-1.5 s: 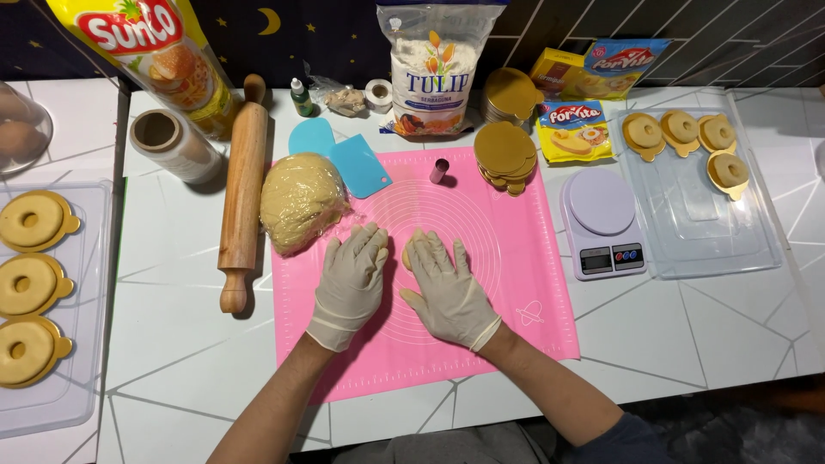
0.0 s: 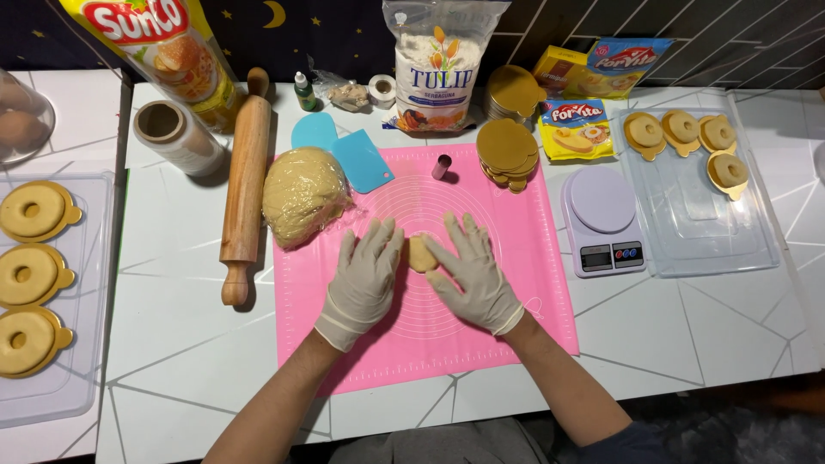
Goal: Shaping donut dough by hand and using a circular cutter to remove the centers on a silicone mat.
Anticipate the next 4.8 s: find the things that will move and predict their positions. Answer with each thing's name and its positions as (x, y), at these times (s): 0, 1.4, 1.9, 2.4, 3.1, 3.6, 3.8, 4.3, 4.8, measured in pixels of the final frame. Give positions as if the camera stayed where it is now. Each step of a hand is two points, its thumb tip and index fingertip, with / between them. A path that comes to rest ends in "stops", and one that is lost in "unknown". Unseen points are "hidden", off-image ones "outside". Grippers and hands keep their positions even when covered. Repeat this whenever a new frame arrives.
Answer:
left hand: (393, 259)/(404, 231) (456, 275)/(441, 234) (423, 259)/(420, 223) (388, 242)/(388, 226) (388, 244)/(388, 225) (388, 245)/(389, 225) (388, 244)/(389, 226) (388, 242)/(389, 225) (442, 293)/(439, 250)
right hand: (427, 278)/(423, 240) (484, 230)/(472, 217) (467, 242)/(460, 221) (412, 281)/(419, 242) (402, 278)/(415, 241) (398, 291)/(404, 252) (408, 291)/(407, 251) (414, 289)/(411, 250) (475, 238)/(466, 218)

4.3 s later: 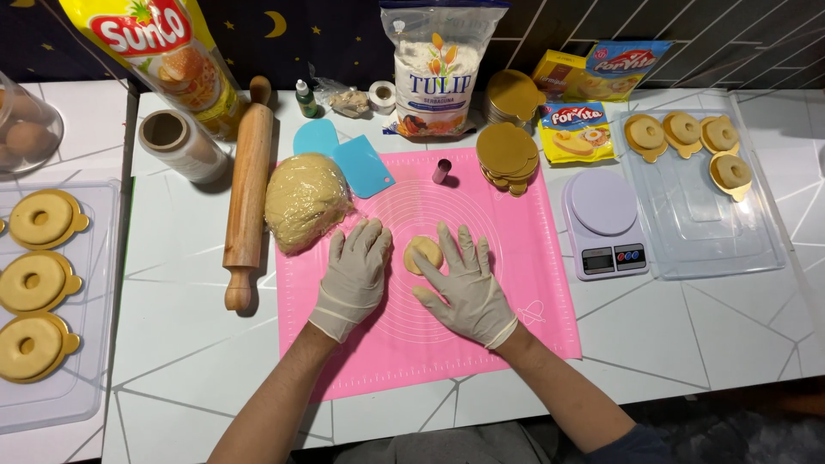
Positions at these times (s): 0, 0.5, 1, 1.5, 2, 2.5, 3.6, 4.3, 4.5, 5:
left hand: (389, 246)/(390, 229) (443, 296)/(440, 253) (445, 308)/(444, 257) (455, 297)/(446, 254) (456, 298)/(445, 250) (383, 246)/(388, 225) (382, 248)/(393, 233) stops
right hand: (415, 293)/(412, 254) (475, 241)/(466, 221) (477, 241)/(466, 228) (479, 241)/(465, 228) (478, 243)/(464, 230) (436, 267)/(435, 234) (410, 274)/(411, 243) (404, 277)/(409, 243) (402, 280)/(405, 245) (409, 299)/(408, 259)

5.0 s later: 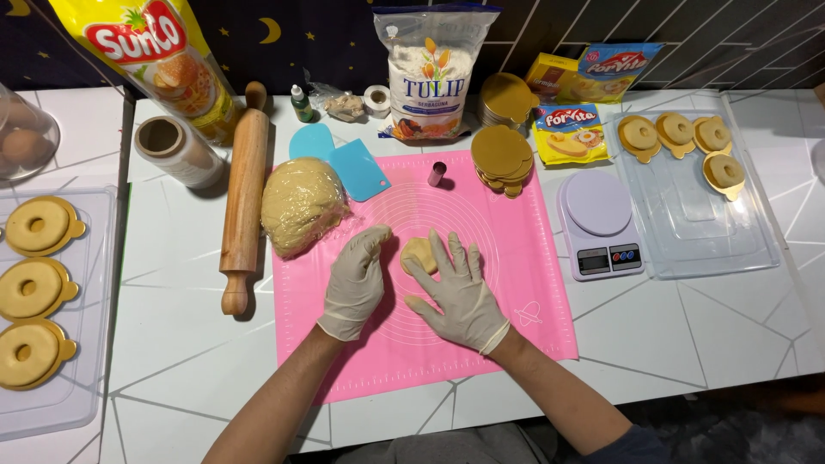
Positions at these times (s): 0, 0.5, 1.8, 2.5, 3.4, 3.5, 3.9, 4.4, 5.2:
left hand: (374, 248)/(387, 235) (381, 249)/(396, 235) (383, 252)/(398, 237) (380, 250)/(393, 234) (421, 275)/(417, 249) (424, 274)/(420, 246) (455, 293)/(436, 245) (460, 313)/(440, 251) (451, 314)/(445, 254)
right hand: (405, 301)/(404, 261) (424, 304)/(423, 268) (410, 297)/(401, 257) (413, 284)/(407, 249) (463, 243)/(455, 223) stops

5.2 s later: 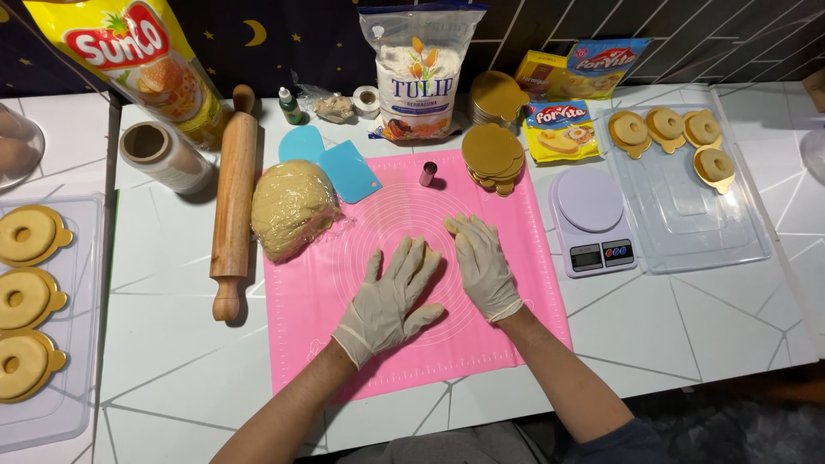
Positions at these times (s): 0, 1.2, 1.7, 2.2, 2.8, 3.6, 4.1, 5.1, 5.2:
left hand: (445, 315)/(437, 255) (380, 246)/(384, 222) (375, 244)/(384, 223) (375, 245)/(385, 226) (394, 253)/(396, 226) (397, 257)/(395, 225) (372, 246)/(381, 228) stops
right hand: (459, 242)/(449, 224) (421, 278)/(418, 239) (404, 280)/(405, 240) (396, 287)/(400, 243) (395, 292)/(391, 257) (419, 261)/(414, 232) (402, 275)/(401, 240) (397, 289)/(395, 252) (397, 299)/(391, 257)

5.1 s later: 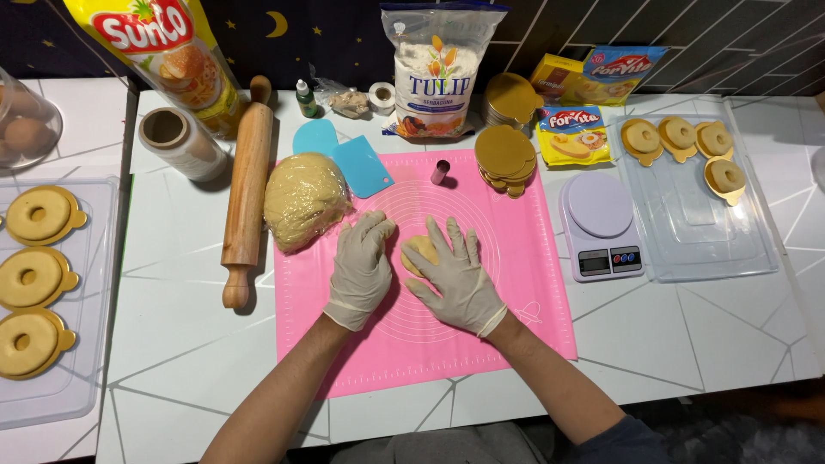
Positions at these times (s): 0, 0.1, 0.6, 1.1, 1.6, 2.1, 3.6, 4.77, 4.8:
left hand: (383, 240)/(394, 227) (383, 239)/(394, 226) (390, 241)/(399, 225) (433, 297)/(444, 258) (448, 303)/(445, 254) (454, 294)/(443, 247) (372, 235)/(382, 217) stops
right hand: (406, 285)/(406, 248) (406, 295)/(402, 254) (417, 293)/(411, 257) (481, 235)/(472, 221) (479, 235)/(468, 223) (480, 235)/(469, 227) (400, 282)/(403, 246) (413, 300)/(406, 261) (414, 297)/(407, 259)

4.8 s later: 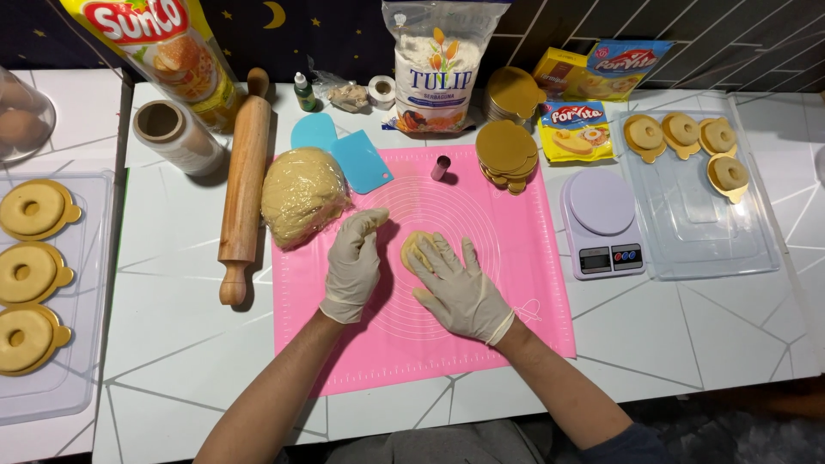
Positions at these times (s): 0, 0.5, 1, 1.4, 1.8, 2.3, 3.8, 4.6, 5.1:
left hand: (374, 235)/(386, 220) (430, 281)/(441, 250) (452, 309)/(448, 251) (456, 316)/(447, 252) (453, 287)/(443, 243) (370, 233)/(381, 213) (358, 227)/(367, 210) (359, 231)/(371, 215) (361, 237)/(380, 217)
right hand: (413, 295)/(406, 257) (489, 236)/(479, 210) (490, 229)/(476, 212) (490, 228)/(475, 213) (490, 229)/(475, 214) (434, 271)/(425, 243) (428, 292)/(422, 273) (410, 301)/(404, 267) (430, 275)/(422, 243)

